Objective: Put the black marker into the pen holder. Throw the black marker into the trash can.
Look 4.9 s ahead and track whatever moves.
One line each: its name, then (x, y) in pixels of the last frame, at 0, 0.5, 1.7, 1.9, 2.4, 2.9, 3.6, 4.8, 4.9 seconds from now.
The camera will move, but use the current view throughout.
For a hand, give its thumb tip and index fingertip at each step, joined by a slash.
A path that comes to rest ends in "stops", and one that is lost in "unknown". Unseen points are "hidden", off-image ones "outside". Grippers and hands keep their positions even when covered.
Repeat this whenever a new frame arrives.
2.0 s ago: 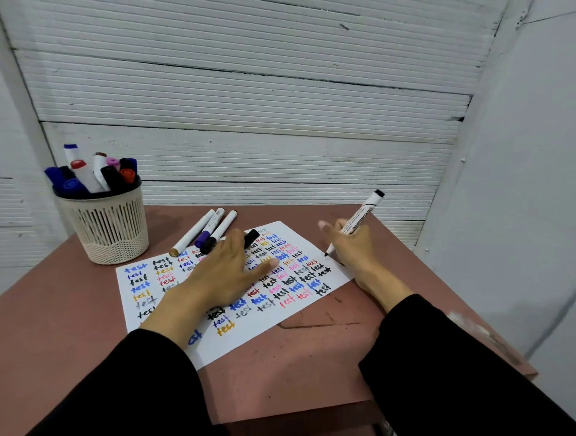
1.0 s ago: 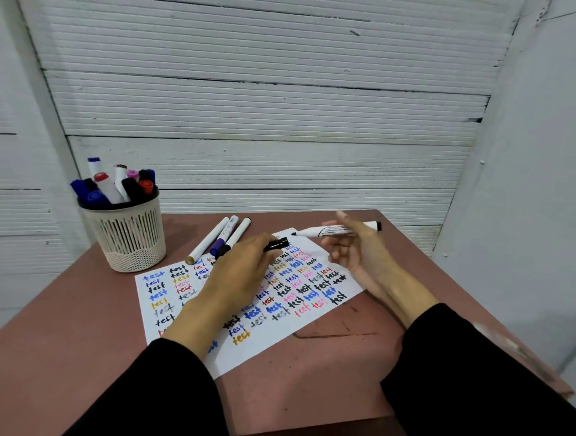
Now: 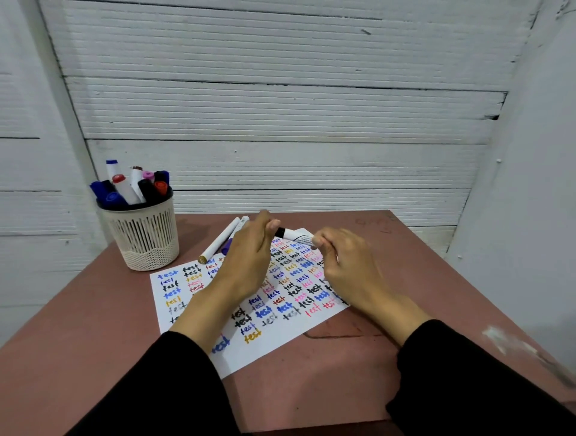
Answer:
white marker with black cap: (295, 236) (233, 183) hidden hidden hidden hidden hidden hidden hidden
white marker with black cap: (245, 237) (245, 237) (245, 237) (245, 237) (248, 234) (284, 244) (312, 239) (369, 241) (371, 240)
left hand: (278, 218)/(276, 238) (229, 158)/(212, 151) (121, 159)/(130, 163) (142, 127)/(148, 134) (250, 243)/(227, 233) (273, 216)/(262, 248) (236, 198)/(230, 247) (315, 282)/(286, 261) (315, 282)/(286, 261)
right hand: (316, 236)/(315, 249) (290, 241)/(288, 233) (245, 253)/(235, 238) (267, 242)/(260, 230) (315, 249)/(308, 240) (280, 249)/(287, 251) (296, 233)/(304, 247) (341, 260)/(357, 272) (339, 258)/(359, 271)

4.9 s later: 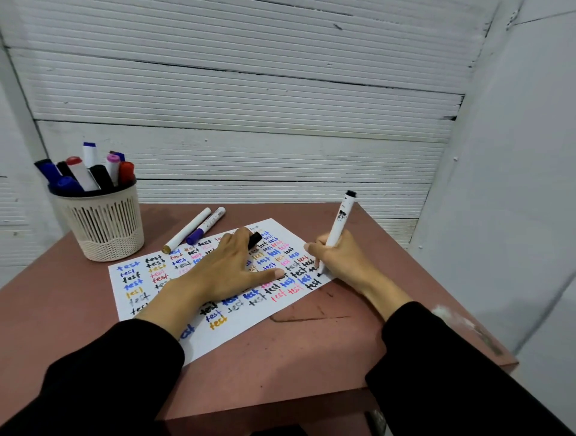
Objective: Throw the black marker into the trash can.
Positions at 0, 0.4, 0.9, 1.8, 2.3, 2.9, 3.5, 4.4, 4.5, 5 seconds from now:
white marker with black cap: (337, 229) (339, 228) (339, 227) (353, 223) (284, 196) (266, 204) (254, 203) (260, 201) (258, 201) (355, 224)
left hand: (283, 270)/(255, 250) (283, 270)/(254, 251) (282, 271)/(253, 253) (261, 225)/(249, 240) (224, 208)/(227, 201) (227, 214)/(228, 212) (209, 191)/(218, 234) (222, 200)/(226, 204) (221, 205)/(227, 201) (312, 212)/(316, 228)
right hand: (307, 246)/(325, 259) (311, 244)/(328, 254) (319, 247)/(332, 254) (311, 217)/(323, 231) (258, 191)/(267, 194) (270, 195)/(268, 203) (258, 190)/(262, 201) (263, 186)/(271, 200) (275, 188)/(283, 197) (371, 219)/(378, 226)

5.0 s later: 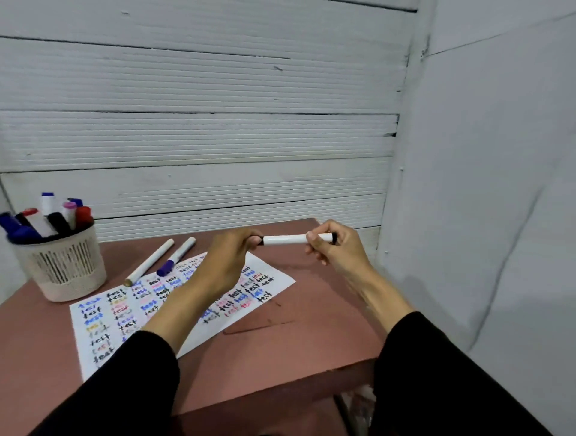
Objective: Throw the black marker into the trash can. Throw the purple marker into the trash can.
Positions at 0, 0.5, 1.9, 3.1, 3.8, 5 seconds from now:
white marker with purple cap: (176, 256) (176, 256) (176, 256) (176, 256) (204, 254) (255, 210)
left hand: (256, 232)/(260, 246) (268, 240)/(275, 248) (397, 281)/(390, 290) (161, 246)/(161, 247) (176, 235)/(174, 273) (214, 272)/(214, 275)
right hand: (305, 233)/(311, 239) (314, 231)/(319, 240) (442, 421)/(437, 421) (206, 263)/(213, 249) (187, 255)/(192, 258) (243, 225)/(238, 219)

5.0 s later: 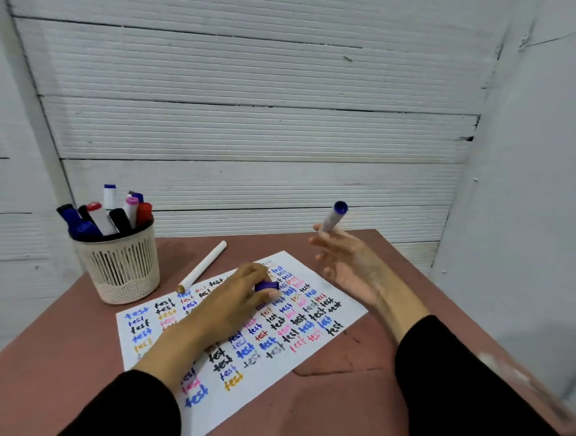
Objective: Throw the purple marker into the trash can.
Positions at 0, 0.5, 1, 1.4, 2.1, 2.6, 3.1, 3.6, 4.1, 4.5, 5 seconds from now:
white marker with purple cap: (331, 221) (360, 265) (349, 274) (353, 272) (354, 270) (353, 266) (360, 265) (354, 251) (308, 263) (295, 270) (235, 239)
left hand: (279, 290)/(275, 290) (275, 286)/(271, 289) (276, 287)/(268, 294) (276, 286)/(269, 293) (275, 287)/(268, 292) (277, 287)/(270, 292) (277, 288)/(267, 294) (263, 264)/(256, 280) (265, 268)/(268, 273) (268, 267)/(269, 276) (190, 216)/(211, 256)
right hand: (317, 238)/(309, 230) (333, 270)/(332, 285) (332, 286)/(337, 300) (334, 280)/(342, 296) (336, 278)/(339, 290) (337, 273)/(344, 285) (339, 267)/(343, 280) (333, 236)/(327, 252) (315, 261)/(315, 263) (303, 275)/(298, 263) (259, 240)/(243, 222)

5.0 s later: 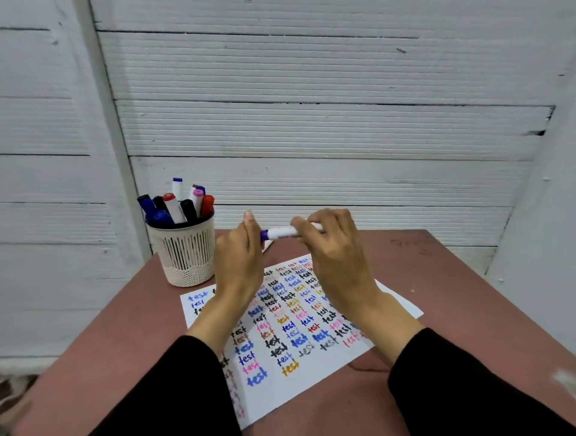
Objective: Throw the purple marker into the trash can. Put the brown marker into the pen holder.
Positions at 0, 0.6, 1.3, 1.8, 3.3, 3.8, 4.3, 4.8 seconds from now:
white marker with purple cap: (290, 232) (343, 254) outside hidden hidden hidden hidden hidden
white marker with brown ends: hidden hidden hidden hidden (256, 253) (258, 250) (263, 255) (275, 265)
left hand: (250, 208)/(266, 247) (312, 222)/(306, 258) outside/(562, 349) outside/(567, 358) (252, 258)/(250, 256) (246, 211)/(261, 214) (265, 225)/(281, 220) (292, 260)/(286, 253)
right hand: (311, 234)/(297, 216) (344, 261)/(346, 254) outside outside (293, 270)/(294, 253) (303, 268)/(303, 257) (308, 267)/(309, 258) (306, 255)/(299, 238)

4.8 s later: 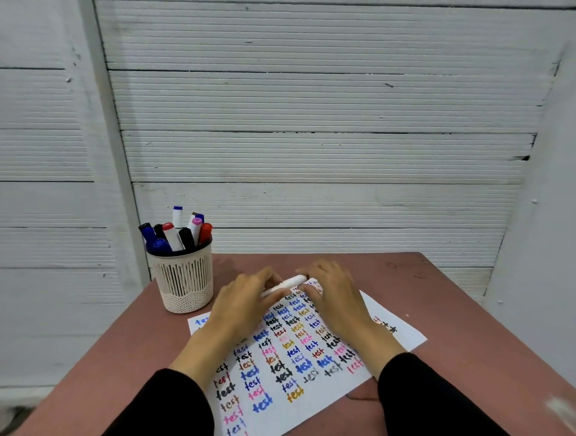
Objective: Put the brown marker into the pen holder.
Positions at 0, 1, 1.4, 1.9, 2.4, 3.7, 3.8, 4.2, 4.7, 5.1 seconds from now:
white marker with brown ends: (272, 290) (276, 292) (334, 282) (405, 251) (398, 269) (398, 265) (399, 263) (399, 262) (402, 262) (409, 264)
paper sheet with colorful writing: (292, 346) (292, 346) (292, 346) (302, 325) (293, 301) (290, 304) (290, 304) (290, 304) (290, 304) (302, 313)
left hand: (288, 286)/(282, 279) (261, 255)/(251, 299) (258, 252)/(249, 296) (346, 314)/(309, 284) (320, 289)/(287, 264) (329, 294)/(289, 271) (328, 293)/(289, 273) (329, 294)/(289, 273) (328, 294)/(288, 272) (333, 298)/(303, 278)
right hand: (302, 281)/(295, 263) (270, 286)/(292, 305) (313, 263)/(321, 290) (389, 253)/(380, 233) (368, 266)/(368, 270) (373, 283)/(388, 285) (374, 282)/(389, 282) (377, 278)/(391, 281) (378, 277)/(390, 279) (361, 253)/(382, 270)

